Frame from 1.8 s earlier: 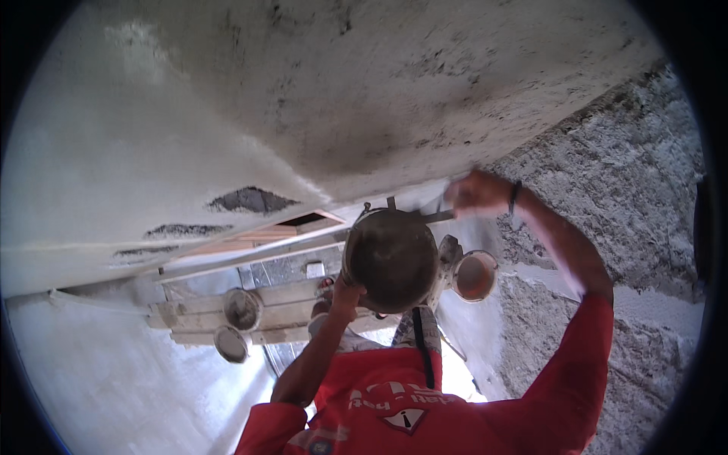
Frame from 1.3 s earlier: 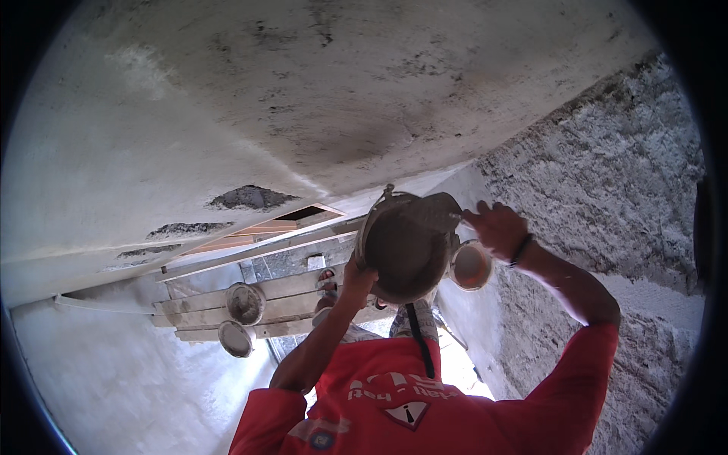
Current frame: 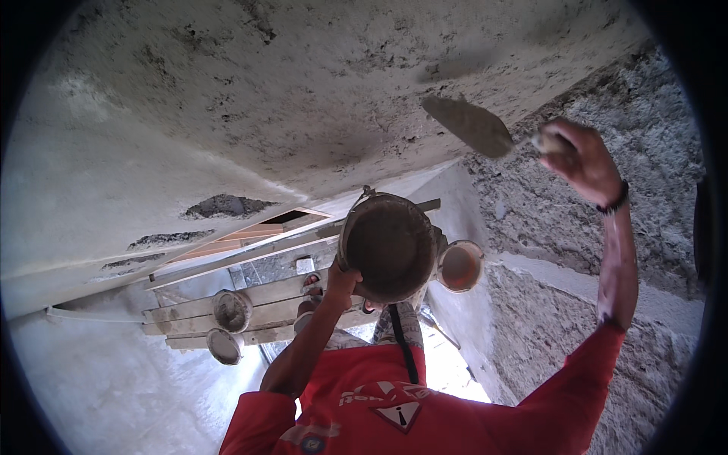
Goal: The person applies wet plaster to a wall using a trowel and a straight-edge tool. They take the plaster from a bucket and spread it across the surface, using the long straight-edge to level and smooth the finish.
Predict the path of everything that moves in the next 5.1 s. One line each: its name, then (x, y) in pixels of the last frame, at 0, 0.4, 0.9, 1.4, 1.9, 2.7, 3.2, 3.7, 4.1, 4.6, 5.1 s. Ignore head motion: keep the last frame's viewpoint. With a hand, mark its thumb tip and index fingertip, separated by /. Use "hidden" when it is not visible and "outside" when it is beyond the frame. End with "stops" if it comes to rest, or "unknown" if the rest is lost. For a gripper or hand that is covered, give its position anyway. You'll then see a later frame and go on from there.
plaster-coated dark bucket: (388, 247) (423, 240) (447, 232) (415, 229) (412, 231) (446, 224) (422, 228) (426, 233) (421, 232) (389, 228) (373, 236)
wooden-handled trowel: (483, 131) (460, 216) (450, 249) (452, 246) (466, 198) (448, 233) (467, 205) (470, 217) (425, 247) (402, 230) (419, 166)
left hand: (362, 276)/(355, 253) (389, 266)/(389, 240) (406, 257)/(407, 229) (383, 253)/(381, 232) (386, 254)/(385, 230) (407, 242)/(409, 217) (393, 251)/(392, 229) (396, 253)/(393, 223) (391, 252)/(388, 224) (362, 247)/(360, 232) (353, 255)/(351, 238)
right hand: (537, 161)/(534, 149) (491, 237)/(487, 228) (479, 273)/(477, 254) (499, 246)/(496, 228) (508, 216)/(504, 204) (479, 260)/(476, 240) (510, 205)/(510, 196) (506, 231)/(502, 220) (445, 258)/(444, 250) (439, 249)/(435, 234) (448, 195)/(451, 183)

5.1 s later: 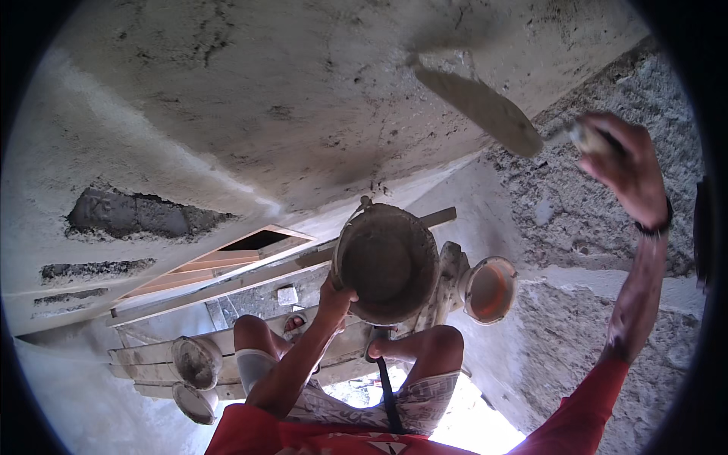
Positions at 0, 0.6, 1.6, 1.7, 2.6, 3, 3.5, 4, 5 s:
plaster-coated dark bucket: (386, 265) (406, 269) (349, 281) (346, 280) (381, 293) (325, 299) (328, 317) (434, 315) (320, 381)
wooden-handled trowel: (503, 119) (439, 253) (402, 148) (413, 98) (392, 314) (358, 347) (628, 78) (501, 269) hidden
left hand: (355, 297)/(351, 270) (367, 301)/(358, 257) (316, 314)/(311, 284) (314, 316)/(308, 286) (319, 343)/(305, 275) (277, 354)/(269, 306) (285, 371)/(271, 320) (342, 393)/(292, 268) (256, 439)/(239, 379)
right hand: (570, 172)/(563, 151) (462, 281)/(461, 271) (496, 189)/(488, 161) (518, 172)/(509, 139) (442, 334)/(430, 303) (538, 358)/(522, 302) unknown

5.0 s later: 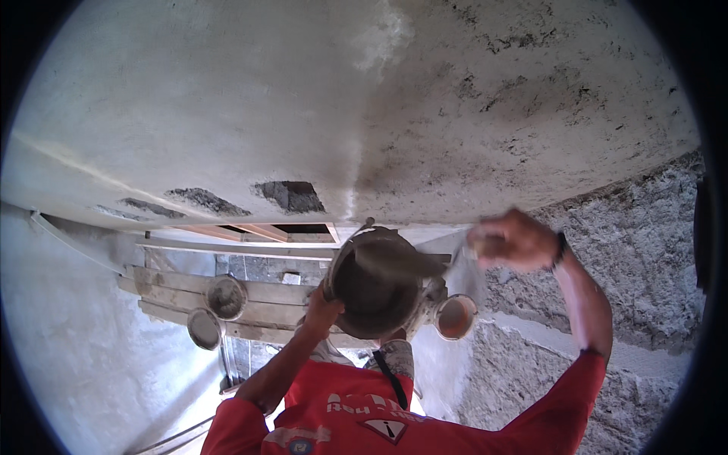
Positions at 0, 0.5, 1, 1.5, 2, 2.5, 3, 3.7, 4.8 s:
plaster-coated dark bucket: (375, 283) (412, 282) (477, 279) (454, 275) (435, 279) (476, 271) (465, 264) (412, 269) (463, 264)
wooden-handled trowel: (419, 260) (480, 270) (470, 292) (508, 288) (606, 176) (499, 258) (469, 278) (640, 105) (454, 287)
left hand: (339, 305)/(340, 280) (377, 301)/(379, 273) (442, 289)/(440, 248) (414, 296)/(416, 264) (398, 301)/(398, 272) (443, 287)/(444, 247) (422, 286)/(425, 250) (366, 308)/(366, 268) (416, 283)/(418, 228)
right hand: (486, 255)/(480, 236) (523, 292)/(521, 275) (496, 310)/(494, 301) (557, 313)/(559, 289) (644, 218)/(641, 197) (520, 281)/(520, 275) (510, 305)/(508, 282) (686, 176)/(667, 140) (490, 306)/(486, 283)

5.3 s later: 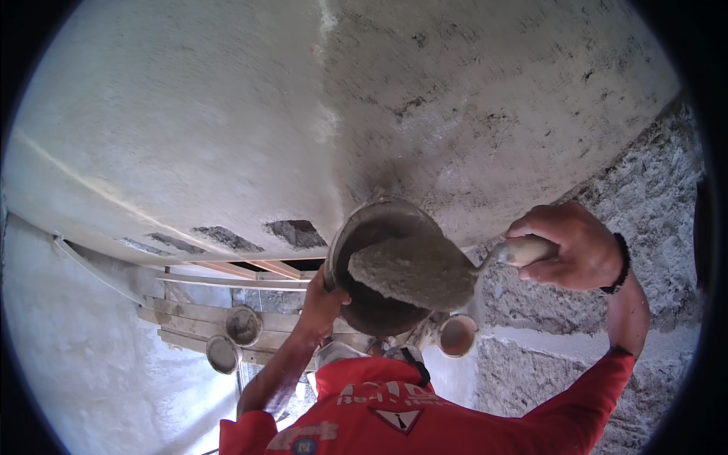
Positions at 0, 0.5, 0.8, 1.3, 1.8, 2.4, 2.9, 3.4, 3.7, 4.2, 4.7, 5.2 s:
plaster-coated dark bucket: (386, 267) (405, 281) (456, 276) (483, 275) (442, 267) (463, 274) (487, 270) (435, 246) (396, 258) (424, 268) (479, 260) (439, 245)
wooden-handled trowel: (437, 272) (511, 193) (488, 266) (472, 288) (511, 269) (520, 278) (472, 285) (476, 249) (466, 235) (509, 228) (487, 259) (444, 264)
left hand: (347, 298)/(349, 265) (368, 305)/(371, 272) (423, 291)/(425, 253) (441, 284)/(446, 249) (399, 290)/(401, 259) (425, 286)/(431, 254) (450, 273)/(454, 236) (382, 277)/(384, 235) (353, 293)/(353, 253) (381, 291)/(386, 252) (442, 263)/(450, 223) (384, 266)/(390, 221)
right hand: (521, 271)/(513, 238) (584, 234)/(575, 200) (513, 287)/(511, 278) (501, 316)/(501, 296) (578, 266)/(575, 248) (559, 292)/(558, 281) (501, 307)/(501, 291) (552, 272)/(548, 239) (585, 209)/(568, 166) (579, 253)/(574, 225) (513, 284)/(513, 273) (500, 290)/(497, 260)

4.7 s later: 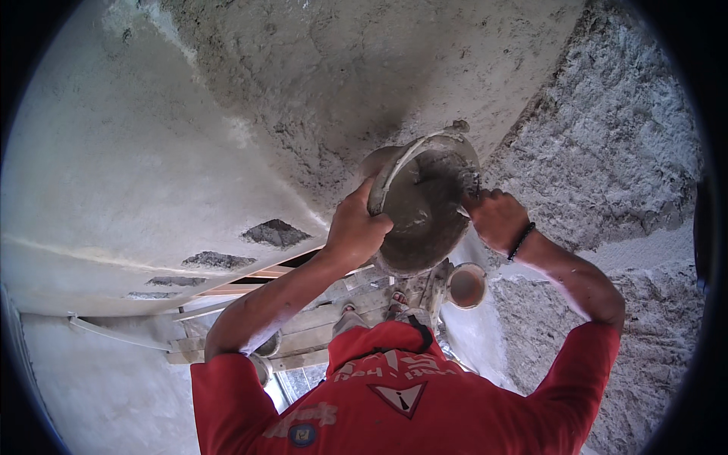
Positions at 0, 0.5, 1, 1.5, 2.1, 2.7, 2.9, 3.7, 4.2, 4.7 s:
plaster-coated dark bucket: (422, 204) (373, 202) (308, 234) (338, 235) (386, 214) (317, 236) (304, 237) (400, 211) (461, 194) (401, 195)
wooden-handled trowel: (440, 200) (384, 218) (270, 120) (373, 159) (391, 238) (286, 185) (230, 62) (441, 188) (452, 217) (438, 174)
left hand: (383, 218)/(381, 177) (324, 238)/(322, 195) (273, 284)/(263, 242) (300, 273)/(297, 234) (339, 244)/(341, 200) (273, 281)/(262, 237) (270, 288)/(261, 249) (352, 237)/(353, 199) (419, 200)/(423, 157) (341, 231)/(338, 179)
right hand: (476, 217)/(473, 206) (452, 227)/(437, 197) (382, 36)/(357, 18) (470, 135)/(450, 109) (437, 250)/(429, 229) (460, 126)/(415, 62) outside (481, 206)/(479, 193) (490, 238)/(483, 218) (528, 204)/(522, 161)

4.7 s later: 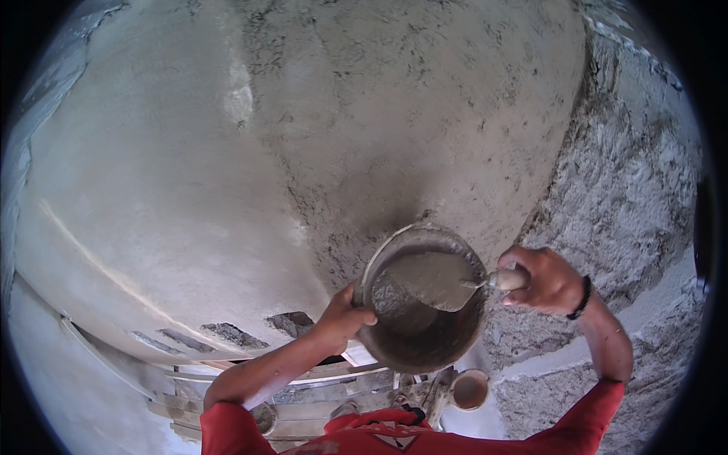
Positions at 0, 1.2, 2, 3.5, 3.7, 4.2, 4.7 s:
plaster-coated dark bucket: (421, 298) (439, 304) (401, 308) (405, 314) (410, 305) (414, 319) (433, 327)
wooden-handled trowel: (449, 282) (467, 290) (418, 294) (422, 324) (407, 302) (422, 323) (443, 334)
left hand: (374, 321)/(375, 283) (402, 317)/(406, 289) (354, 331)/(353, 296) (379, 345)/(373, 317) (379, 339)/(376, 313) (382, 341)/(385, 314) (404, 347)/(403, 319)
right hand: (512, 298)/(508, 269) (489, 307)/(492, 299) (483, 301)/(473, 276) (431, 352)/(429, 341) (420, 343)/(415, 321) (456, 348)/(441, 331) (471, 363)/(463, 346)

